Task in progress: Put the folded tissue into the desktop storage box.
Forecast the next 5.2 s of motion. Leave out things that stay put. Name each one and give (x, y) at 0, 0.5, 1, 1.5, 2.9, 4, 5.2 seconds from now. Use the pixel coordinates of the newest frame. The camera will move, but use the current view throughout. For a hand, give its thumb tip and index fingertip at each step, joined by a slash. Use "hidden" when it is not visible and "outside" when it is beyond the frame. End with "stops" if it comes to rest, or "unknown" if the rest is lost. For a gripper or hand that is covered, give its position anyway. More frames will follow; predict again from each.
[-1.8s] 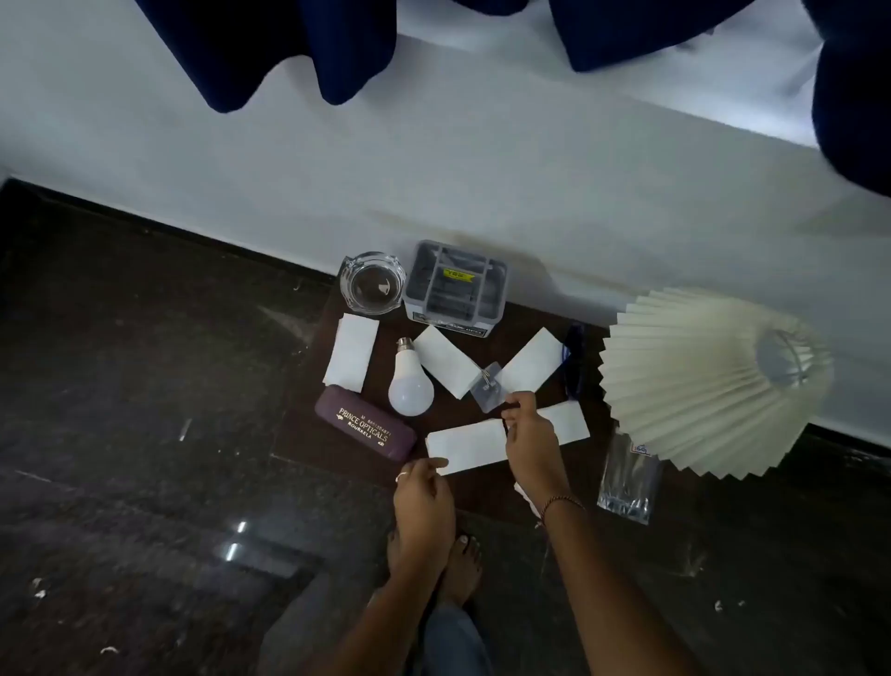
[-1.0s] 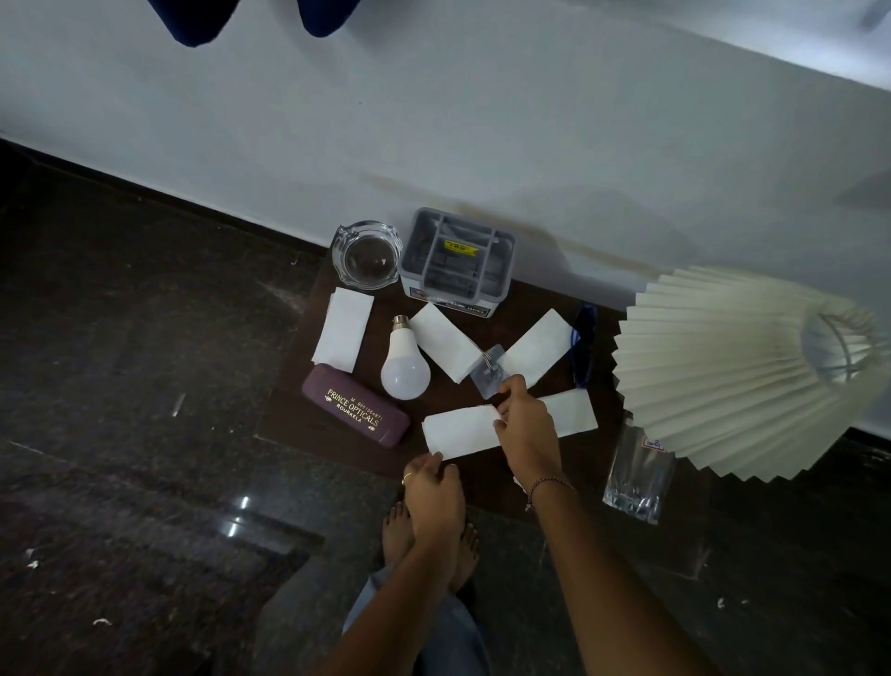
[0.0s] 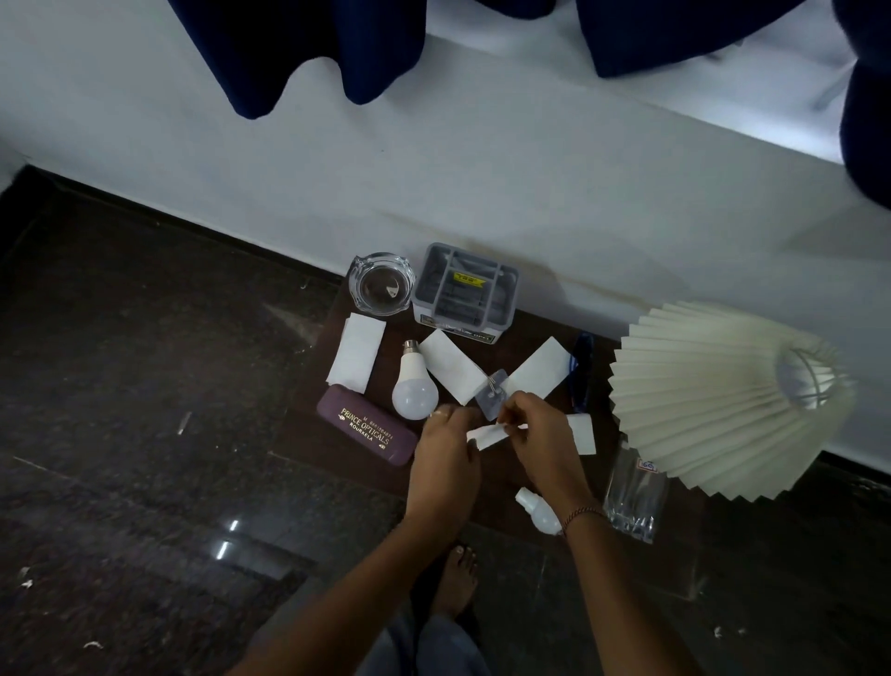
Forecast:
folded white tissue: (486, 435) (490, 399) (512, 338) (531, 288) (514, 288) stops
folded white tissue: (579, 433) (579, 433) (579, 433) (579, 433) (579, 433) (552, 433) (481, 339)
left hand: (471, 437)/(482, 409) (473, 396)/(470, 399) (494, 342)/(493, 336) (502, 323)/(522, 293) (485, 319)/(499, 296) (529, 450)/(532, 441) (474, 331)/(451, 302)
right hand: (500, 422)/(498, 417) (496, 400)/(491, 387) (548, 330)/(509, 342) (566, 279)/(511, 285) (545, 305)/(515, 296) (573, 456)/(570, 437) (506, 342)/(501, 312)

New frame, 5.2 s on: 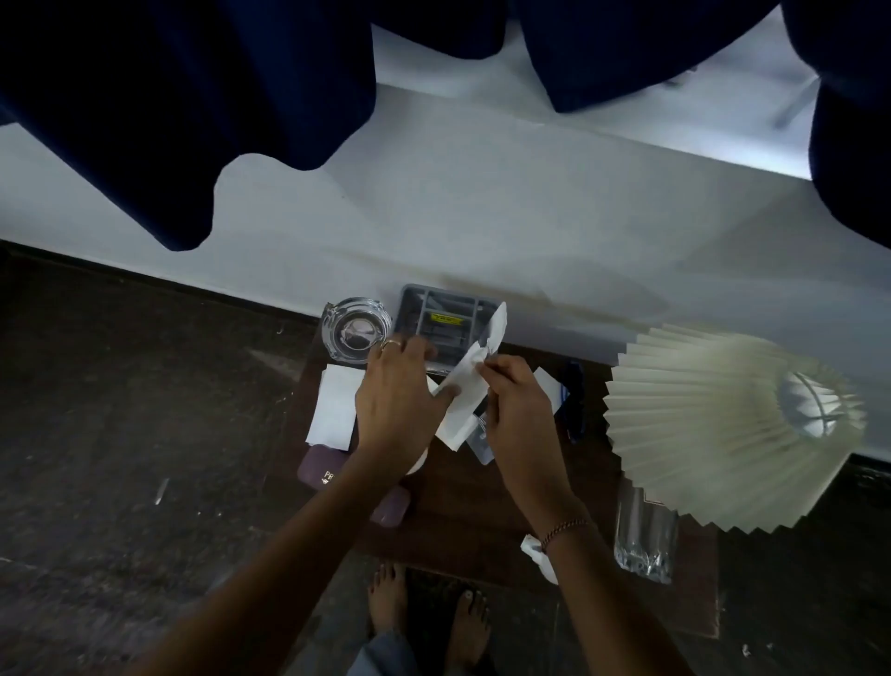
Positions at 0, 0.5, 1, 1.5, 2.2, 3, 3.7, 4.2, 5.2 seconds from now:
folded white tissue: (465, 387) (457, 292) (451, 283) (442, 291) (449, 298) stops
folded white tissue: (454, 432) (454, 432) (454, 432) (454, 432) (454, 432) (431, 396) (442, 392) (425, 360) (407, 300)
left hand: (456, 379)/(429, 350) (442, 296)/(432, 287) (437, 287)/(433, 279) (421, 289)/(429, 276) (447, 449)/(456, 438) (443, 416)/(474, 425) (447, 411)/(465, 415) (414, 354)/(408, 356) (369, 263)/(399, 274)
right hand: (491, 388)/(483, 356) (483, 300)/(510, 256) (469, 279)/(470, 274) (464, 292)/(459, 279) (462, 396)/(449, 384) (459, 416)/(456, 395) (468, 417)/(460, 396) (471, 387)/(453, 362) (439, 271)/(406, 288)

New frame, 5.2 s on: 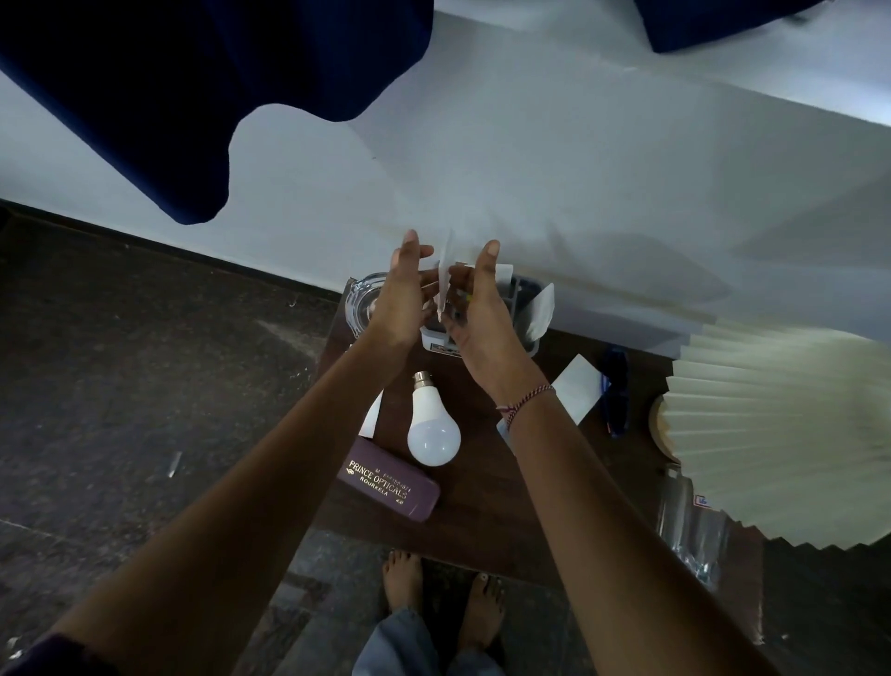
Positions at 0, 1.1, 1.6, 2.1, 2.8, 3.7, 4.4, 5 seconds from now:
folded white tissue: (444, 277) (433, 293) stops
folded white tissue: (372, 415) (353, 386) (347, 373) (408, 362) (491, 283) (478, 313) (477, 325) (477, 325)
left hand: (406, 234)/(436, 248) (328, 331)/(337, 348) (346, 350)/(357, 341) (409, 355)/(401, 350) (430, 294)/(411, 257) (420, 302)/(407, 264) (509, 370)/(522, 364) (574, 384)/(561, 352)
right hand: (485, 246)/(442, 264) (380, 334)/(378, 354) (381, 329)/(367, 338) (430, 356)/(435, 320) (502, 273)/(501, 260) (489, 317)/(485, 299) (580, 400)/(575, 382) (573, 416)/(571, 402)

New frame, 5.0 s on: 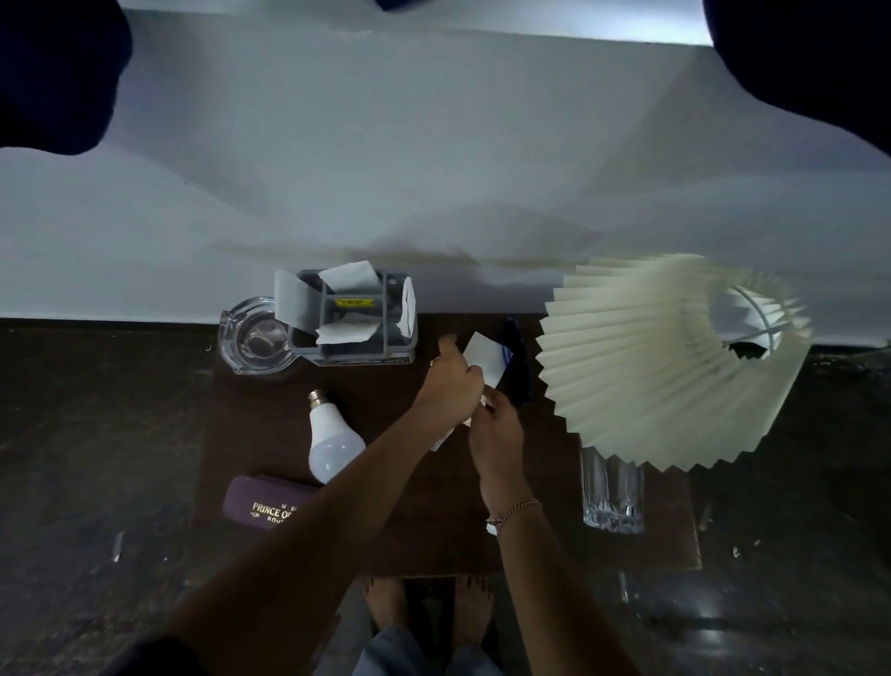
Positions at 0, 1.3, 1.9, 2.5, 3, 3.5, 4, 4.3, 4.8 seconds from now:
folded white tissue: (348, 330) (348, 330) (352, 324) (352, 300) (341, 304) (349, 301) stops
folded white tissue: (483, 360) (446, 402) (364, 394) (356, 346) (342, 326) (342, 348) (348, 357) (346, 334) (344, 334)
left hand: (468, 365)/(454, 335) (337, 363)/(344, 350) (326, 322)/(326, 313) (319, 295)/(330, 275) (316, 306)/(321, 279) (306, 305)/(317, 284) (301, 324)/(302, 302) (323, 376)/(315, 333) (324, 326)/(312, 297)
right hand: (474, 397)/(475, 383) (446, 423)/(453, 404) (381, 404)/(372, 380) (358, 350)/(366, 310) (351, 316)/(351, 288) (350, 348)/(339, 323) (361, 358)/(347, 332) (360, 325)/(353, 303) (361, 321)/(339, 303)

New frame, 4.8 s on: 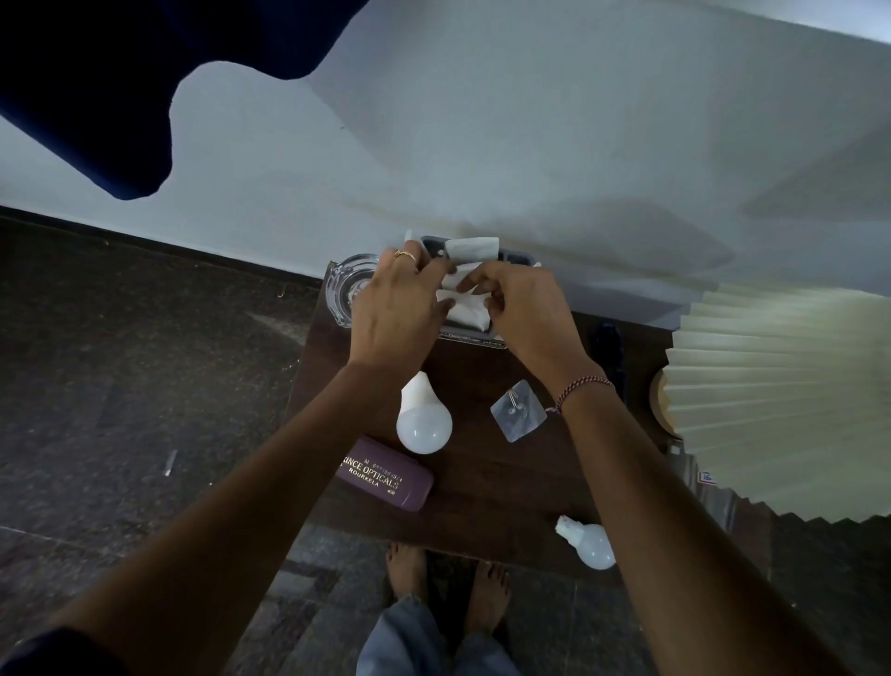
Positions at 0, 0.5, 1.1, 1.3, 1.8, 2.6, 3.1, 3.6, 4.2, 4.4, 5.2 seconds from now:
folded white tissue: (466, 309) (477, 319) (472, 314) (476, 316) (475, 320) (468, 338) (468, 338) (474, 328) (472, 318) (465, 322) (481, 329)
left hand: (449, 297)/(443, 266) (447, 309)/(436, 309) (452, 320)/(448, 294) (454, 301)/(436, 298) (436, 324)/(435, 331) (417, 359)/(415, 330) (439, 386)/(440, 347) (448, 315)/(450, 320) (456, 303)/(450, 301) (445, 322)/(452, 290) (447, 343)/(442, 319)
right hand: (486, 299)/(467, 278) (491, 319)/(492, 273) (522, 326)/(538, 294) (472, 333)/(495, 286) (499, 318)/(493, 310) (524, 369)/(534, 326) (551, 414)/(561, 376) (481, 341)/(483, 306) (488, 309)/(484, 292) (480, 319)/(481, 296) (514, 343)/(527, 311)

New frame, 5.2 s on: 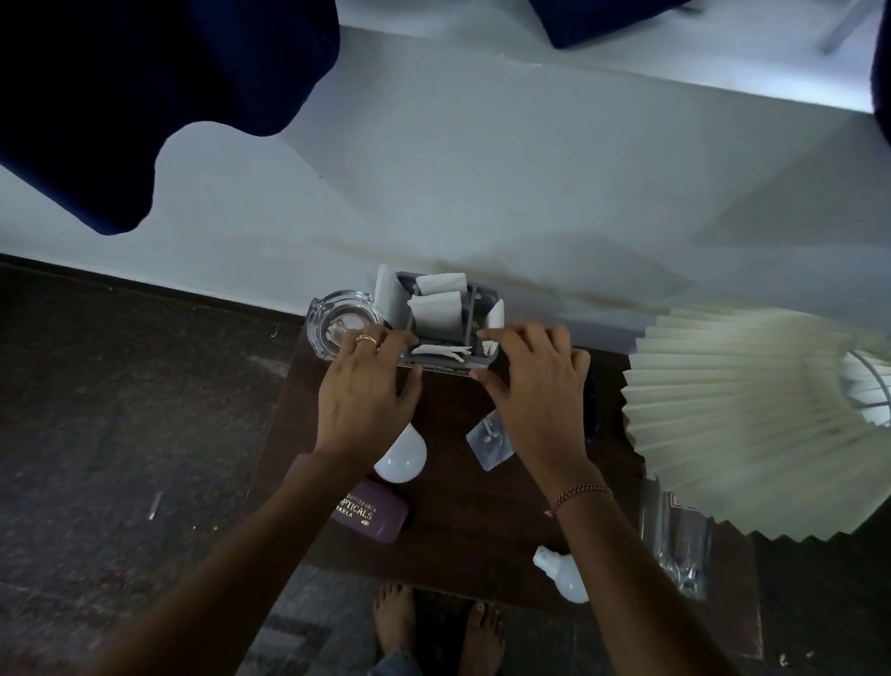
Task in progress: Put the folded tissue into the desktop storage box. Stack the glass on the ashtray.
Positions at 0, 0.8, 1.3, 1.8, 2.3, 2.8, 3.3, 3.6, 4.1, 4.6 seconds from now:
clear drinking glass: (677, 541) (677, 541) (677, 541) (677, 541) (678, 550) (609, 547) (422, 438) (340, 343) (309, 289) (327, 300)
left hand: (413, 367)/(408, 344) (403, 448)/(398, 429) (583, 514)/(584, 485) (663, 517)/(656, 504) (659, 515)/(685, 542) (570, 530)/(598, 548) (364, 404)/(396, 428) (273, 314)/(325, 340) (260, 260)/(287, 281) (290, 275)/(303, 281)
right hand: (476, 366)/(488, 335) (505, 465)/(508, 443) (661, 542)/(647, 519) (742, 536)/(738, 532) (705, 526)/(689, 535) (635, 551)/(623, 556) (448, 425)/(427, 426) (335, 325)/(343, 330) (311, 241)/(342, 320) (340, 279)/(351, 293)

